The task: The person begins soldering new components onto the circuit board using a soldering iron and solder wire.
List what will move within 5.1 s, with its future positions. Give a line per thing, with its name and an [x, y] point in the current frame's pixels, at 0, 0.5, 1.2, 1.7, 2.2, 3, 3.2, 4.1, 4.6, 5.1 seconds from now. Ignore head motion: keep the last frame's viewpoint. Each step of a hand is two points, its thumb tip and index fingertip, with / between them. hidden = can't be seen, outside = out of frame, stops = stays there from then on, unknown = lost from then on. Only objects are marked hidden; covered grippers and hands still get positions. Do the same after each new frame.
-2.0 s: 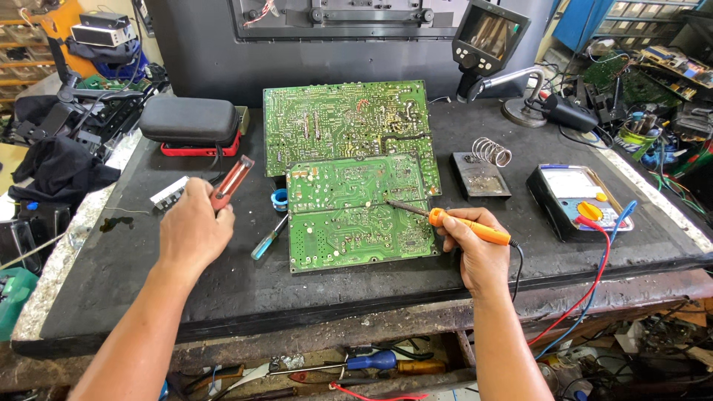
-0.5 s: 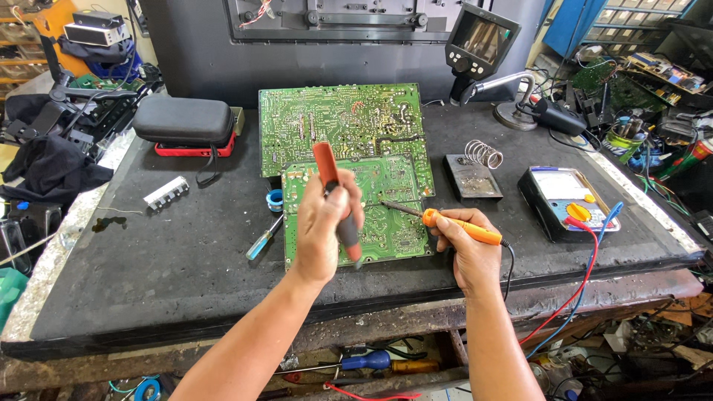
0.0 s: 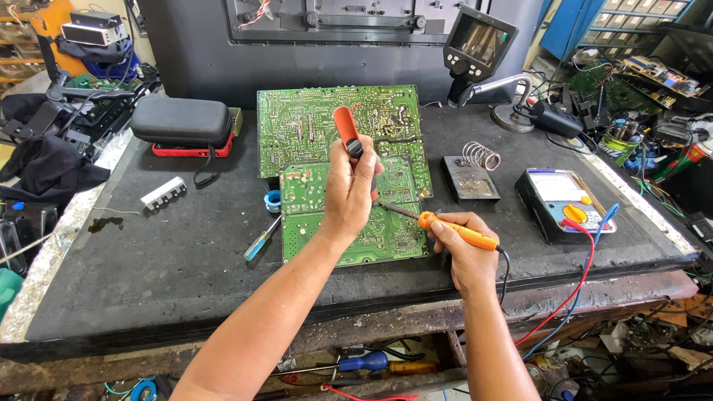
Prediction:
red and black desoldering pump: [356, 156] [358, 155] [368, 240] [346, 241] [344, 157] [355, 158] [357, 158] [397, 173] [340, 243] [339, 270]
left hand: [368, 153]/[373, 148] [370, 153]/[373, 147] [352, 227]/[389, 260] [341, 211]/[363, 224] [358, 150]/[358, 146] [368, 150]/[369, 146] [372, 151]/[373, 144] [407, 178]/[409, 177] [311, 218]/[349, 265] [335, 238]/[354, 260]

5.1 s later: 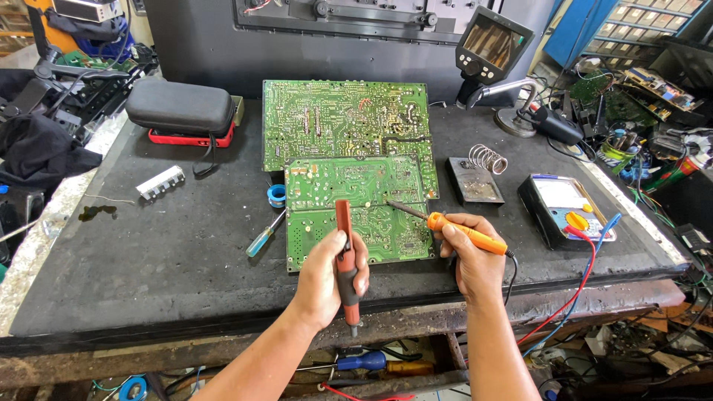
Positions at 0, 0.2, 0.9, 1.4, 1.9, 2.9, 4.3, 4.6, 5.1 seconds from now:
orange soldering iron: [449, 226] [446, 226] [449, 227] [451, 215] [443, 188] [439, 175] [475, 205] [470, 212] [480, 223]
red and black desoldering pump: [348, 267] [346, 265] [338, 265] [337, 265] [338, 264] [341, 263] [383, 166] [368, 242] [335, 255]
left hand: [345, 235]/[363, 258] [343, 238]/[362, 253] [339, 237]/[358, 248] [342, 235]/[358, 247] [345, 232]/[360, 246] [353, 241]/[362, 240] [399, 176]/[400, 177] [332, 213]/[372, 258] [329, 234]/[341, 244]
right hand: [445, 227]/[450, 217] [439, 233]/[448, 219] [444, 234]/[451, 221] [451, 215]/[453, 206] [442, 193]/[439, 180] [436, 181]/[431, 169] [473, 203]/[477, 196] [459, 219]/[473, 204] [476, 228]/[482, 221]

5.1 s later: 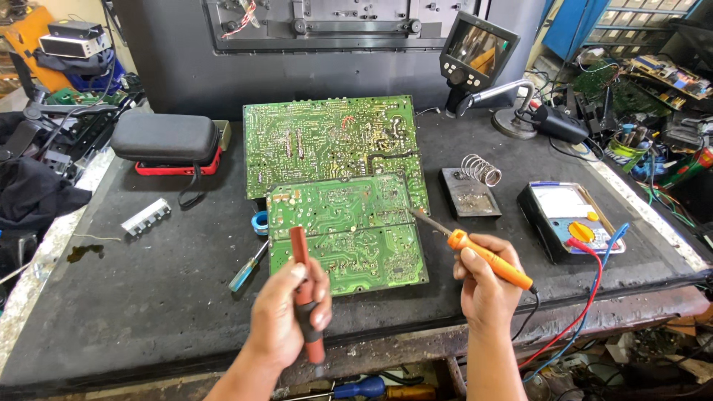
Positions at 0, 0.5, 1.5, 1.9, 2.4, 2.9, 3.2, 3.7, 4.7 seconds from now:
red and black desoldering pump: [306, 301] [242, 305] [196, 241] [177, 257] stops
small screwdriver with teal handle: [250, 266] [250, 266] [250, 266] [250, 266] [252, 262] [295, 229] [377, 226] [376, 240] [377, 240]
left hand: [305, 272]/[319, 282] [267, 285]/[269, 283] [212, 246]/[204, 237] [259, 238]/[254, 222] [258, 277]/[244, 263] [284, 256]/[282, 241] [368, 238]/[370, 239] [368, 251]/[367, 253] [370, 254]/[368, 251]

